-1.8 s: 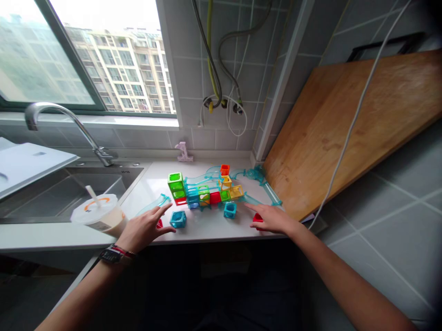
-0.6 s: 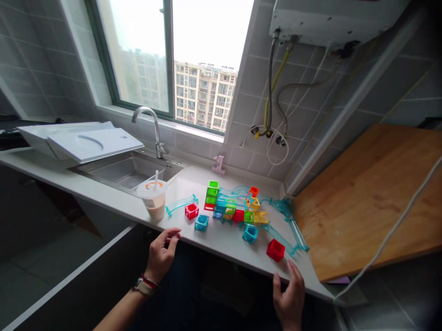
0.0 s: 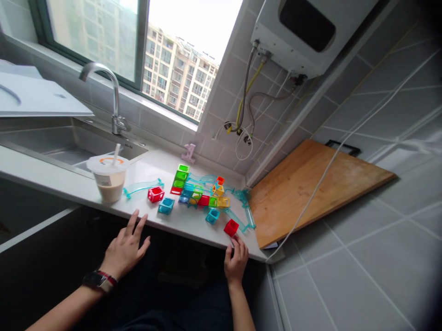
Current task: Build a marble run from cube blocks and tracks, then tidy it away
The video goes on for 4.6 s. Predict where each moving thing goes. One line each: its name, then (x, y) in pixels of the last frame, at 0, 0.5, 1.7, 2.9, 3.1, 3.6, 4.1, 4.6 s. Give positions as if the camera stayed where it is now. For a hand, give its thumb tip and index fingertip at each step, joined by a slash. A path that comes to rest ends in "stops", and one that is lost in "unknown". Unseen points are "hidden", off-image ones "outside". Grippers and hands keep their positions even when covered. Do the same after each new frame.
green cube block: (182, 172) (182, 172) (180, 173) (203, 191) (185, 202) (181, 206) (182, 202) (203, 216)
green cube block: (179, 183) (179, 183) (179, 183) (179, 183) (180, 182) (176, 178) (174, 170) (173, 209)
left hand: (149, 236)/(148, 215) (153, 237)/(148, 216) (187, 186)/(187, 170) (180, 186)/(186, 169) (179, 184)/(184, 172) (172, 176)/(180, 171) (170, 171)/(184, 168) (181, 205)/(179, 199)
right hand: (231, 247)/(231, 238) (231, 247)/(231, 239) (182, 178)/(184, 159) (203, 191)/(205, 185) (182, 206)/(185, 196) (175, 210)/(181, 201) (178, 202)/(184, 197) (203, 216)/(201, 206)

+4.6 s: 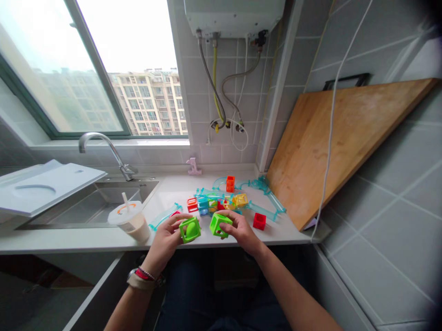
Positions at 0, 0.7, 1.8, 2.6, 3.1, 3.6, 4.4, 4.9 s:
green cube block: (221, 225) (244, 265) (238, 282) (251, 280) (240, 282) (232, 277) (217, 266) (214, 268)
green cube block: (190, 230) (211, 269) (218, 283) (230, 281) (220, 283) (214, 279) (200, 270) (198, 274)
left hand: (193, 225)/(192, 219) (216, 263)/(218, 257) (220, 271)/(231, 270) (241, 316)/(232, 260) (233, 305)/(226, 263) (227, 294)/(222, 259) (211, 284)/(206, 257) (210, 286)/(205, 260)
right hand: (219, 226)/(215, 216) (239, 283)/(241, 249) (239, 292)/(230, 272) (246, 296)/(247, 265) (236, 300)/(236, 269) (240, 294)/(232, 256) (221, 206)/(218, 191) (223, 205)/(221, 196)

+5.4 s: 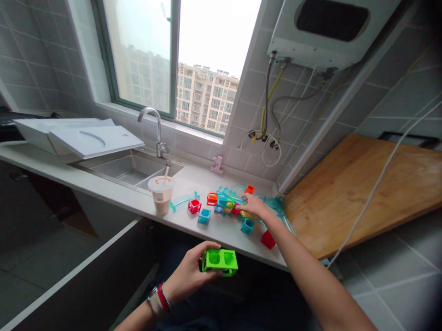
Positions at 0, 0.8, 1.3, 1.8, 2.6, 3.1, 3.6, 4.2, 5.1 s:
green cube block: (229, 262) (226, 259) (223, 255) (221, 253) (226, 254) (224, 255) (227, 256) (242, 238) (245, 222)
green cube block: (213, 260) (210, 258) (208, 254) (206, 252) (211, 251) (210, 253) (212, 253) (231, 231) (238, 216)
green cube block: (230, 204) (230, 204) (230, 204) (230, 204) (230, 204) (229, 202) (229, 204) (243, 194) (247, 201)
yellow cube block: hidden hidden (268, 195) (271, 211) stops
yellow cube block: hidden (227, 208) (227, 208) (227, 208) (227, 208) (227, 208) (226, 210) (234, 194) (236, 207)
clear teal curved track: hidden (238, 191) (258, 176) (263, 192) (259, 195) hidden hidden hidden hidden
left hand: (223, 274)/(222, 251) (220, 270)/(219, 249) (216, 266)/(216, 245) (214, 262)/(215, 244) (220, 259)/(216, 235) (218, 260)/(216, 238) (221, 262)/(219, 239) (238, 239)/(230, 208) (244, 213)/(239, 208)
right hand: (237, 208)/(241, 199) (243, 202)/(244, 196) (266, 187)/(270, 183) (267, 202)/(273, 201) (258, 184)/(256, 182) (229, 205)/(223, 198) (229, 202)/(221, 195) (245, 197)/(242, 195) (249, 199)/(249, 199)

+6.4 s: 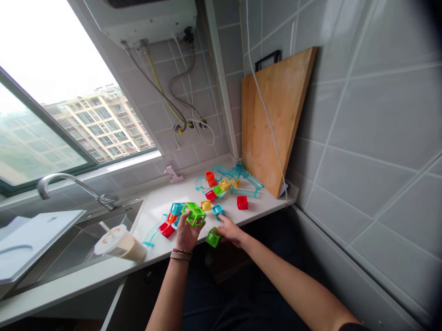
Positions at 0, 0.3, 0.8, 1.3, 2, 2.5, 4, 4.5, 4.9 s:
green cube block: (198, 218) (198, 232) (210, 283) (217, 294) (221, 291) (224, 295) (220, 308) (218, 303) (208, 291)
green cube block: (190, 211) (191, 224) (203, 261) (211, 268) (214, 267) (218, 269) (214, 279) (213, 274) (203, 268)
green cube block: (213, 237) (224, 236) (231, 251) (227, 267) (229, 261) (225, 264) (216, 277) (216, 274) (201, 265)
left hand: (191, 210)/(197, 208) (192, 225)/(194, 218) (204, 264)/(202, 245) (218, 276)/(211, 248) (222, 275)/(215, 250) (225, 277)/(217, 252) (220, 276)/(220, 263) (220, 273)/(221, 259) (210, 264)/(208, 255)
right hand: (211, 232)/(214, 218) (225, 230)/(223, 224) (242, 250)/(237, 239) (242, 264)/(238, 253) (240, 256)/(239, 259) (238, 258)/(237, 263) (238, 308)/(220, 255) (214, 197)/(208, 191) (212, 198)/(211, 191)

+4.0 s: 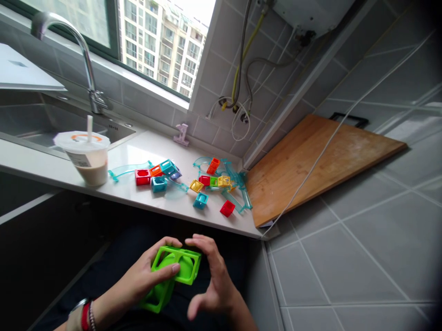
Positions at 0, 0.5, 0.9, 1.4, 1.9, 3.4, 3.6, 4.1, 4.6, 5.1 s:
green cube block: (156, 295) (158, 289) (153, 269) (195, 254) (192, 242) (152, 231) (152, 233) (170, 224) (166, 220) (160, 213)
green cube block: (168, 261) (170, 256) (161, 242) (202, 243) (196, 232) (166, 216) (168, 218) (183, 211) (178, 208) (172, 201)
green cube block: (188, 267) (189, 265) (181, 245) hidden hidden (167, 243) (166, 245) (183, 235) (178, 231) (173, 223)
red cube block: (204, 180) (204, 180) (204, 177) (213, 171) (219, 169) (202, 207) stops
left hand: (179, 263)/(180, 249) (180, 260)/(185, 245) (174, 243)/(173, 232) (198, 249)/(208, 248) (187, 244)/(202, 236) (166, 226)/(166, 212) (168, 227)/(166, 213) (181, 216)/(181, 204) (178, 213)/(173, 200) (170, 206)/(170, 196)
right hand: (188, 313)/(196, 244) (208, 184)/(207, 175) (204, 183)/(208, 176) (212, 175)/(218, 171) (214, 173)/(220, 168) (195, 210)/(201, 197) (218, 189)/(213, 185) (216, 180)/(218, 178) (217, 179)/(217, 176) (222, 176)/(221, 175)

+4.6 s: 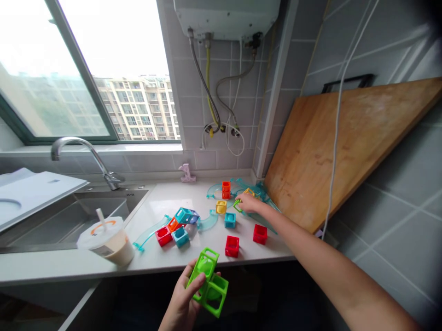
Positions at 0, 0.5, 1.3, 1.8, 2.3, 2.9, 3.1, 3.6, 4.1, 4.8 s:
green cube block: (198, 285) (189, 281) (177, 285) (170, 313) outside outside outside (263, 277) (248, 255) (237, 230)
green cube block: (207, 263) (197, 259) (184, 260) (183, 279) (231, 314) (264, 304) (263, 300) (251, 260) (244, 235) (235, 214)
green cube block: (215, 294) (206, 288) (195, 288) (197, 322) outside outside outside (282, 287) (264, 260) (248, 229)
green cube block: (238, 205) (240, 201) (247, 209) (251, 288) (284, 326) outside (296, 328) (286, 273) (260, 241) (244, 214)
left hand: (206, 274)/(200, 253) (196, 270)/(194, 251) (182, 270)/(177, 251) (177, 303)/(179, 271) outside/(216, 296) outside/(259, 294) outside/(256, 290) (268, 277)/(284, 275) (253, 256)/(263, 254) (236, 233)/(246, 230)
right hand: (236, 204)/(234, 201) (239, 200)/(238, 199) (254, 209)/(255, 206) (257, 295)/(247, 292) (290, 323)/(272, 314) (302, 320)/(287, 321) (296, 312)/(277, 301) outside/(247, 314) (207, 307)/(198, 277) (202, 265)/(196, 264)

